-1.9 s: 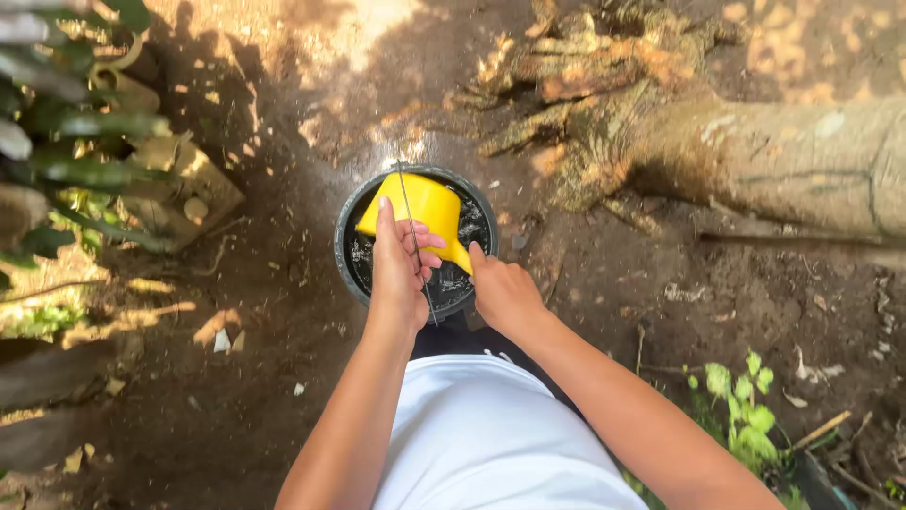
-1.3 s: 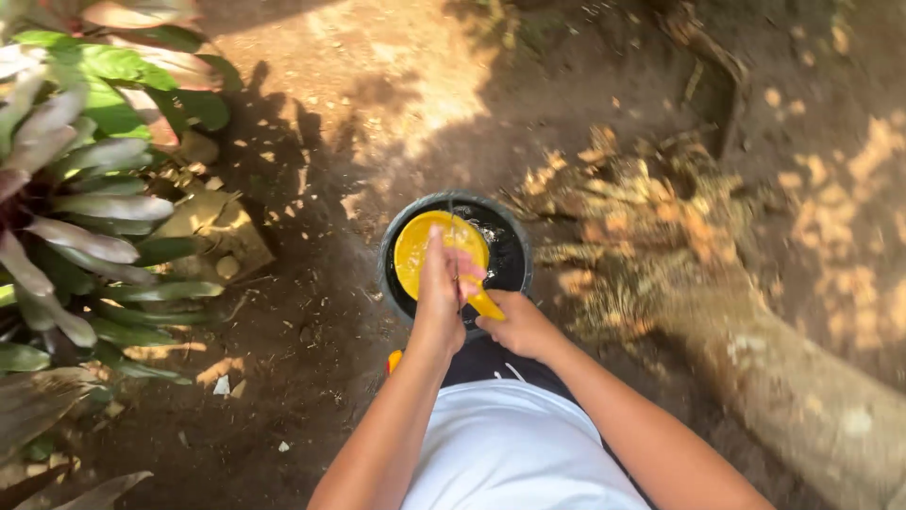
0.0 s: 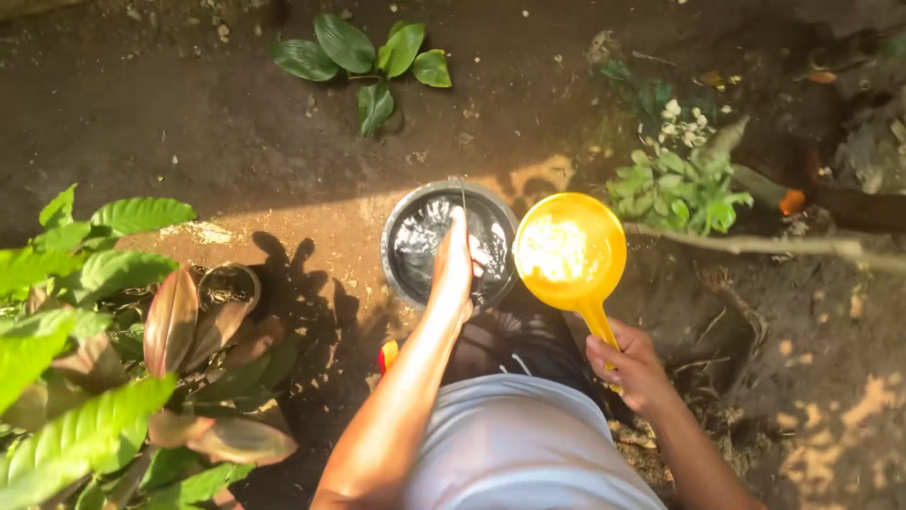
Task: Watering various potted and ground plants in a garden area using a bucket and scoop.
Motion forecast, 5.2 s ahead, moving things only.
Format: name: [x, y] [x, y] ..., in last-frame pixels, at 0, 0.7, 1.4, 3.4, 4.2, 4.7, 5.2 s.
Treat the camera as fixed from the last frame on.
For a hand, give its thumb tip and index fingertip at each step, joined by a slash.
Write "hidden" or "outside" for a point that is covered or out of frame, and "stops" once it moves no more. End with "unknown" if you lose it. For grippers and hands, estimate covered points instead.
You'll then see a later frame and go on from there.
black plastic bucket: [450, 248] [480, 16] outside hidden hidden hidden hidden
yellow plastic water scoop: [571, 255] [582, 29] [602, 42] outside outside outside outside
left hand: [456, 213]/[476, 241] [479, 25]/[489, 41] outside unknown
right hand: [589, 341]/[577, 316] [604, 77]/[611, 81] [609, 65]/[613, 74] outside outside unknown

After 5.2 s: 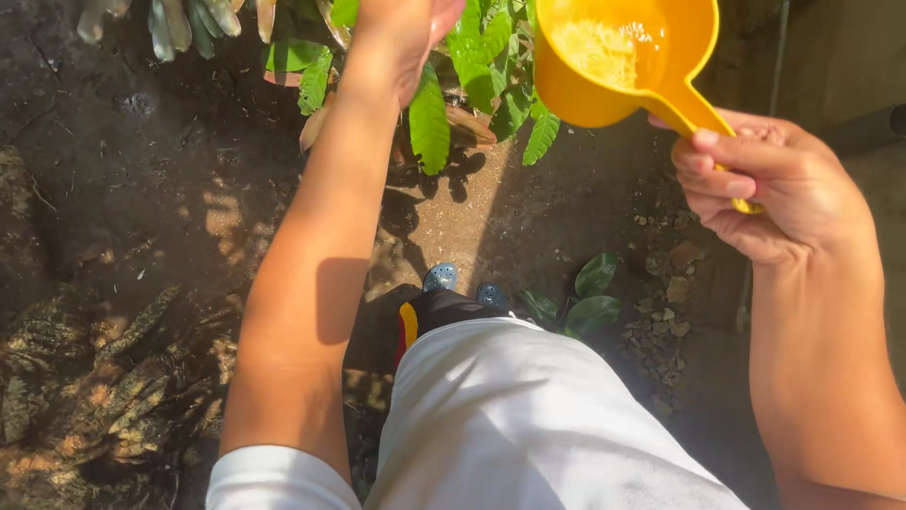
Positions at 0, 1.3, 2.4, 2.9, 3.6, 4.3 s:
yellow plastic water scoop: [624, 50] outside hidden [649, 149] [615, 508] [594, 457]
right hand: [706, 137]/[664, 120] [668, 68]/[637, 67] outside [636, 256]/[633, 227] outside [563, 474]/[580, 474]

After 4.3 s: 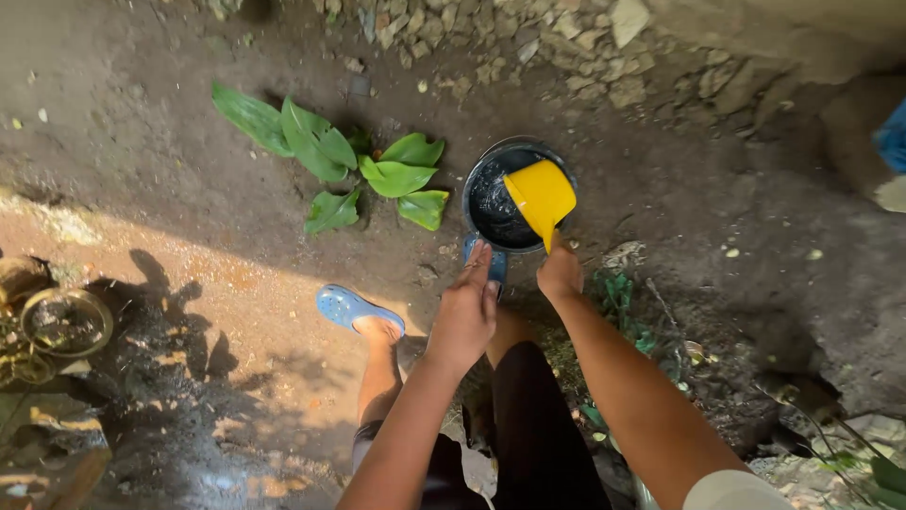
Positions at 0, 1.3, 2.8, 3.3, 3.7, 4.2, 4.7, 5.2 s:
yellow plastic water scoop: [541, 195] [403, 507] outside outside outside outside outside outside
left hand: [489, 285]/[485, 246] outside outside outside outside outside outside outside
right hand: [547, 265]/[558, 229] outside outside outside outside outside outside outside

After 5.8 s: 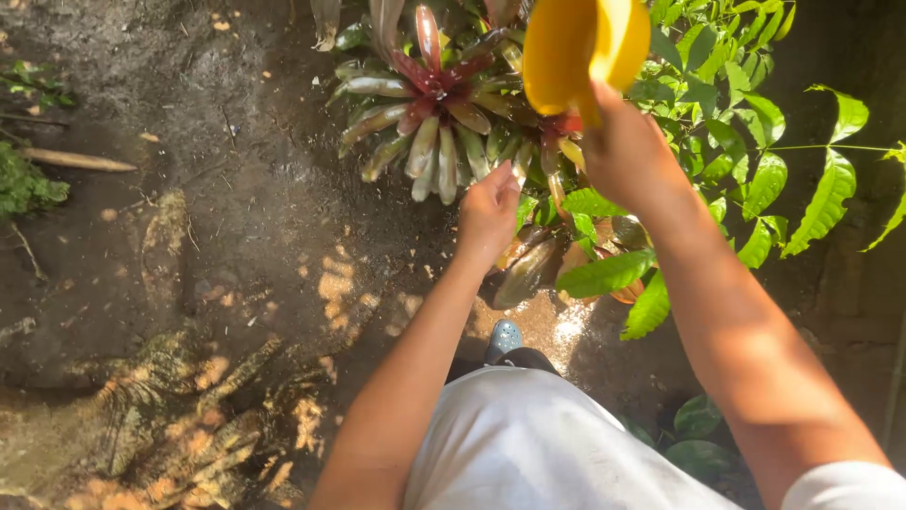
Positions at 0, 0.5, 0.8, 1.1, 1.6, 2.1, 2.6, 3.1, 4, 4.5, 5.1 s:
yellow plastic water scoop: [585, 51] [662, 80] [792, 321] outside outside outside outside outside outside [580, 199] [618, 327]
left hand: [514, 185]/[506, 165] [543, 230]/[536, 207] [623, 342]/[626, 313] [682, 485]/[688, 458] outside outside outside outside [697, 492]/[692, 454] [520, 362]/[508, 321] [545, 348]/[523, 313]
right hand: [592, 135]/[587, 76] [671, 160]/[709, 104] [754, 473]/[741, 405] outside outside outside outside outside outside [614, 249]/[617, 255] [698, 371]/[684, 367]

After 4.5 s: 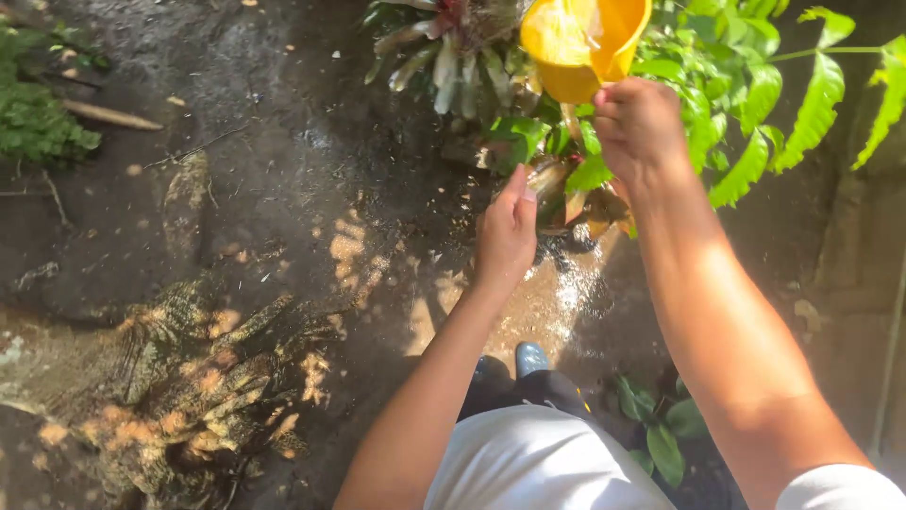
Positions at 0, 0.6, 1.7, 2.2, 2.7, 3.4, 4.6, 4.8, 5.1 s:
yellow plastic water scoop: [583, 40] [614, 163] [702, 81] [668, 104] [635, 126] [627, 239] outside outside outside
left hand: [529, 190]/[519, 165] [550, 192]/[531, 170] [616, 203]/[598, 176] [604, 206]/[582, 179] [580, 208]/[563, 185] [582, 266]/[570, 234] outside outside outside
right hand: [611, 90]/[614, 91] [682, 194]/[670, 194] [760, 124]/[743, 115] outside [736, 168]/[705, 154] [652, 344]/[636, 308] outside outside outside

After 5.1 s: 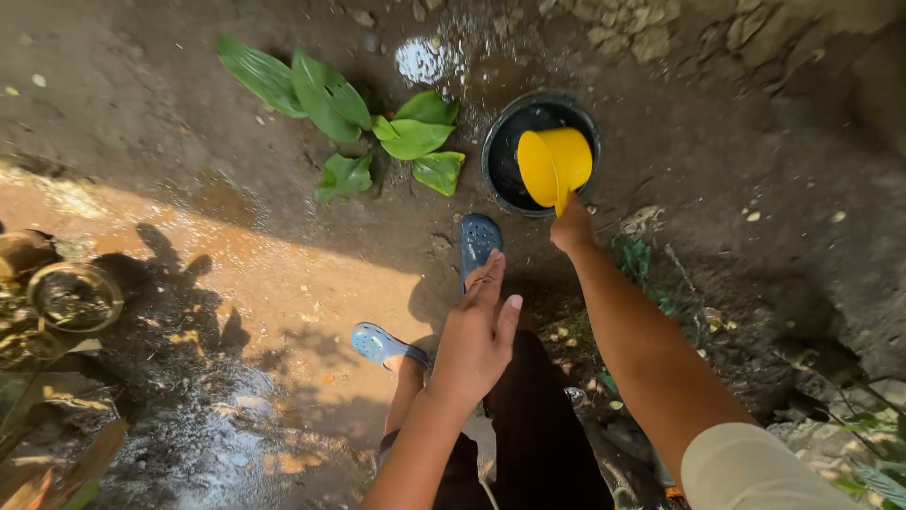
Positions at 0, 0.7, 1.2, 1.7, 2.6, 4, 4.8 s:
yellow plastic water scoop: [553, 166] [549, 160] [532, 285] hidden hidden hidden hidden
left hand: [516, 299]/[501, 257] [559, 244]/[550, 206] outside/[303, 428] unknown
right hand: [558, 224]/[571, 191] [558, 214]/[551, 211] [565, 449]/[543, 419] unknown

